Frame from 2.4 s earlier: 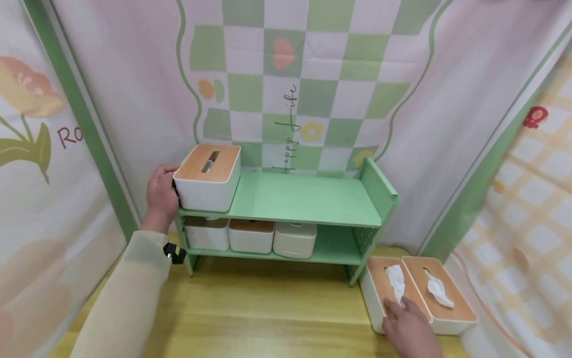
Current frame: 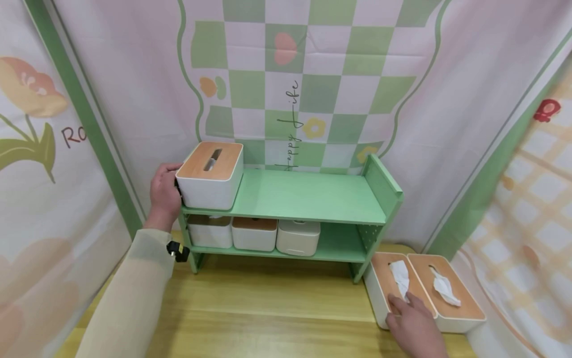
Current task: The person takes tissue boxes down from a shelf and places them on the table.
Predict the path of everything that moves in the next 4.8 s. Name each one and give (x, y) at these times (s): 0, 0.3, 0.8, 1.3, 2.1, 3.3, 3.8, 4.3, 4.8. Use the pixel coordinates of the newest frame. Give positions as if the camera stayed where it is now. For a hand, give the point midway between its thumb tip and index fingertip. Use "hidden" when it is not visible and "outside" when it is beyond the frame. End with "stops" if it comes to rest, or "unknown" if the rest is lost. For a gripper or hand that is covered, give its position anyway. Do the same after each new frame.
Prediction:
right hand: (402, 304) (401, 304) (376, 283) (353, 245) (305, 208) (248, 191) (231, 189) (234, 190) (226, 187)

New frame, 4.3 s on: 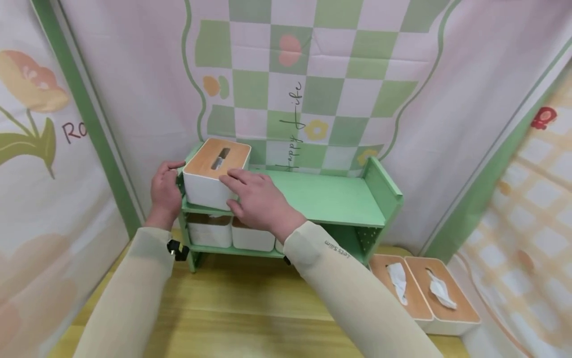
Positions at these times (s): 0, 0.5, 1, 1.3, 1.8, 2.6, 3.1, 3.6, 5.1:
white tissue box with slotted wooden lid: (215, 173) (214, 174) (218, 175) (223, 175) (223, 175) (229, 176) (238, 179) (245, 179) (280, 184)
right hand: (236, 190) (228, 187) (237, 184) (240, 185) (229, 186) (234, 187) (244, 189) (251, 190) (289, 196)

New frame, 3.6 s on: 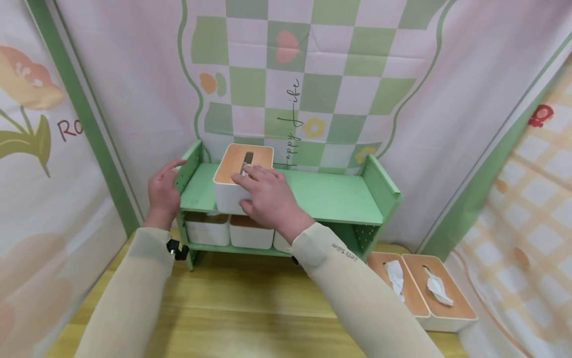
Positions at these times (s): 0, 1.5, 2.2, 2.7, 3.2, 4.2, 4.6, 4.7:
white tissue box with slotted wooden lid: (242, 177) (278, 182) (297, 184) (310, 186) (316, 187) (320, 192) stops
right hand: (249, 188) (287, 194) (306, 196) (321, 196) (336, 193) (369, 206) (360, 202) (358, 201)

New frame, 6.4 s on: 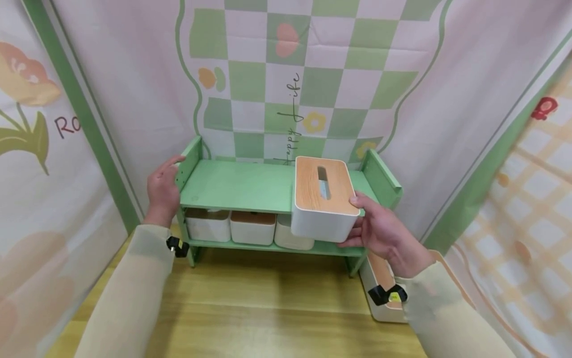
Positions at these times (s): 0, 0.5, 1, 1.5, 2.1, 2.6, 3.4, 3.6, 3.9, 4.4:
white tissue box with slotted wooden lid: (324, 198) (327, 203) (331, 213) (335, 232) (343, 265) (342, 282) (338, 304) (337, 309) (336, 316) (331, 314)
right hand: (360, 194) (363, 200) (368, 212) (373, 232) (386, 267) (382, 284) unknown

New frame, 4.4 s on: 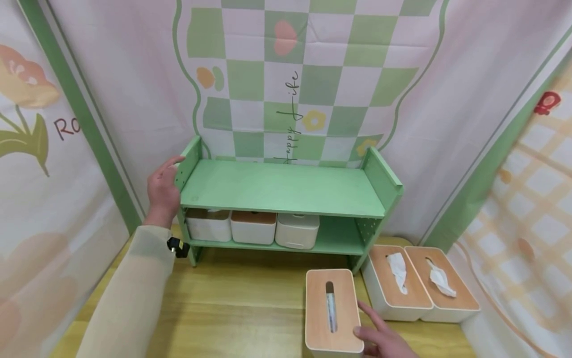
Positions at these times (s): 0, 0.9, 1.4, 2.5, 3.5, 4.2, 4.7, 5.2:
white tissue box with slotted wooden lid: (333, 313) (335, 310) (340, 309) (341, 308) (339, 298) (341, 291) (341, 288) (339, 284)
right hand: (372, 317) (372, 315) (376, 315) (360, 344) (355, 329) (358, 318) (359, 310) (358, 303)

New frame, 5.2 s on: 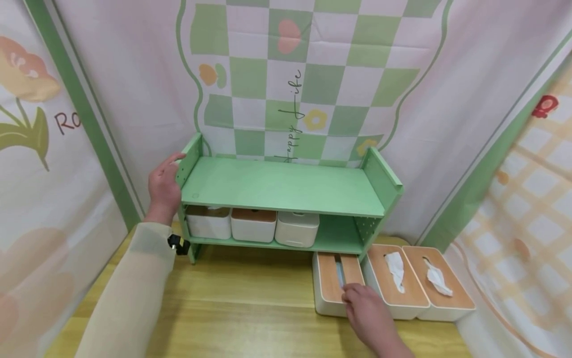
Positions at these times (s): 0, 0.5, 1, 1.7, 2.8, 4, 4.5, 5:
white tissue box with slotted wooden lid: (339, 282) (338, 282) (338, 282) (338, 282) (327, 288) stops
right hand: (357, 301) (356, 299) (356, 299) (355, 298) (343, 249) (312, 228) (314, 234) (314, 239)

